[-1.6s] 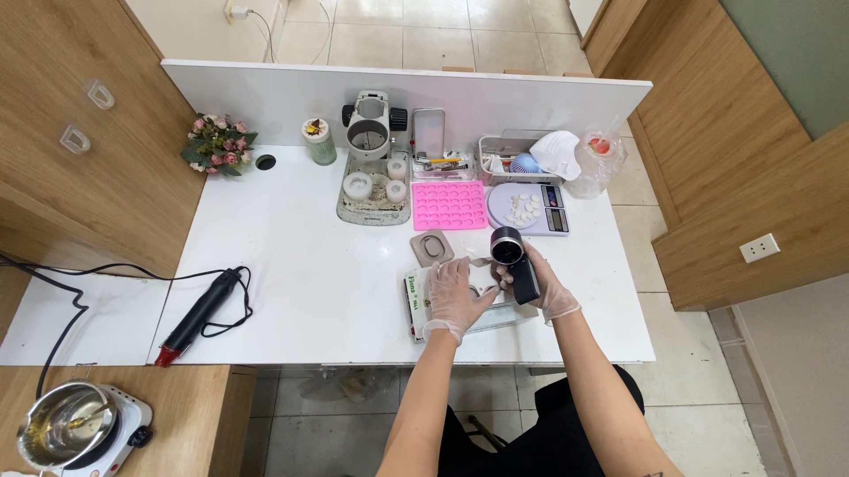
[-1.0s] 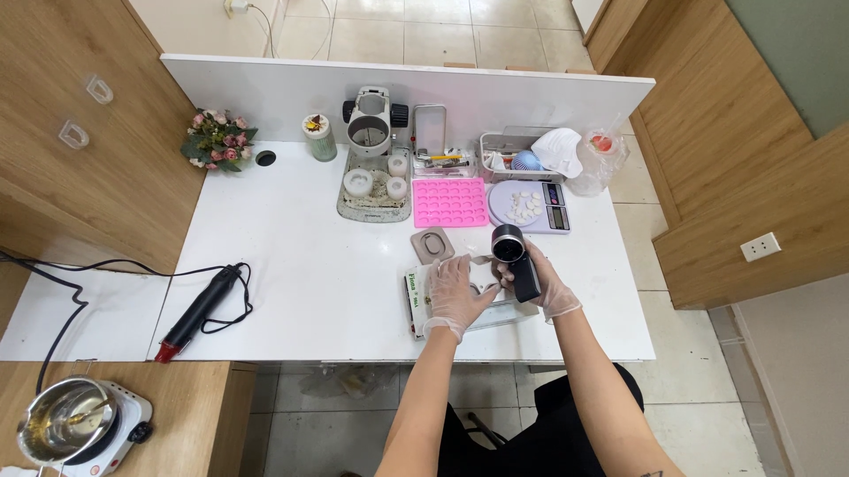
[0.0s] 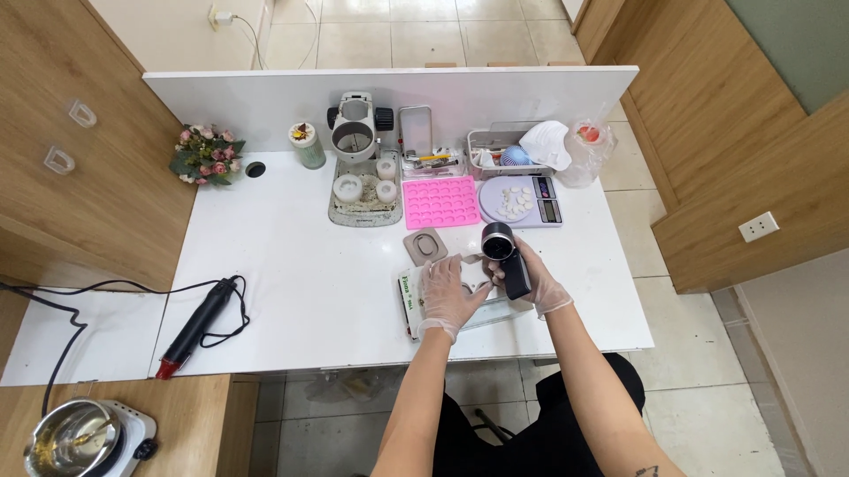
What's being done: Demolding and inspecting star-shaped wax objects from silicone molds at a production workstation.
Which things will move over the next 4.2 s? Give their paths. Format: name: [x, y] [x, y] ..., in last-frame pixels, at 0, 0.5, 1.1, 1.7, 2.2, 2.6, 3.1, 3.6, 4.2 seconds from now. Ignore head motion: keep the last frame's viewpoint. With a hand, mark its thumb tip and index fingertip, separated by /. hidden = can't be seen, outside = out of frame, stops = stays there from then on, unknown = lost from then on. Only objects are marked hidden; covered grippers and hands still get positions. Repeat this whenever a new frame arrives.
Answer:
black handheld mini fan: [505, 256] [499, 256] [496, 257] [500, 270] [502, 269] [508, 271] [507, 278] stops
left hand: [490, 288]/[456, 255] [488, 289]/[456, 257] [487, 292]/[459, 254] [490, 301]/[460, 267] [490, 306]/[460, 271] [488, 306]/[459, 273] [492, 306]/[464, 275] [492, 306]/[463, 276] [491, 305]/[476, 277]
right hand: [515, 234]/[492, 251] [511, 233]/[488, 254] [517, 240]/[490, 259] [520, 253]/[495, 265] [521, 255]/[494, 271] [530, 258]/[501, 278] [525, 260]/[503, 279] stops

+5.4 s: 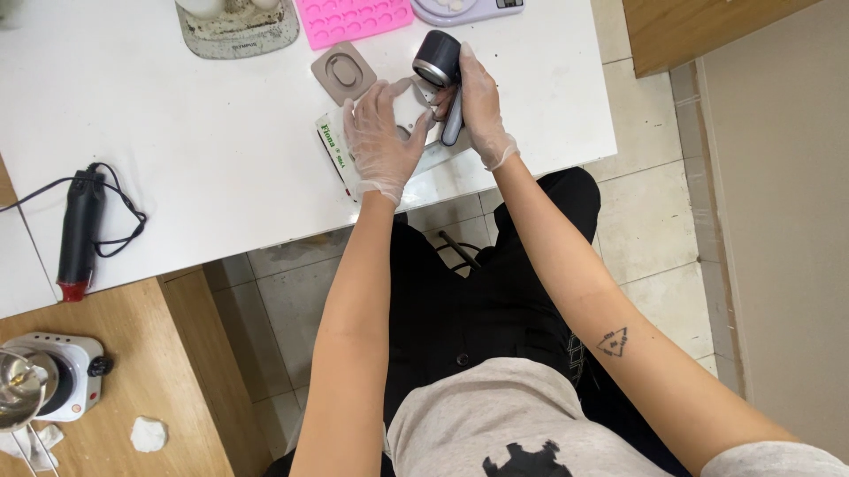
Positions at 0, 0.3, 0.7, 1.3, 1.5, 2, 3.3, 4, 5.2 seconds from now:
left hand: [429, 118]/[403, 83] [430, 119]/[404, 83] [428, 117]/[404, 83] [428, 114]/[402, 83] [428, 115]/[403, 84] [428, 116]/[404, 83] [428, 115]/[403, 84] [427, 115]/[393, 79] [421, 109]/[386, 81]

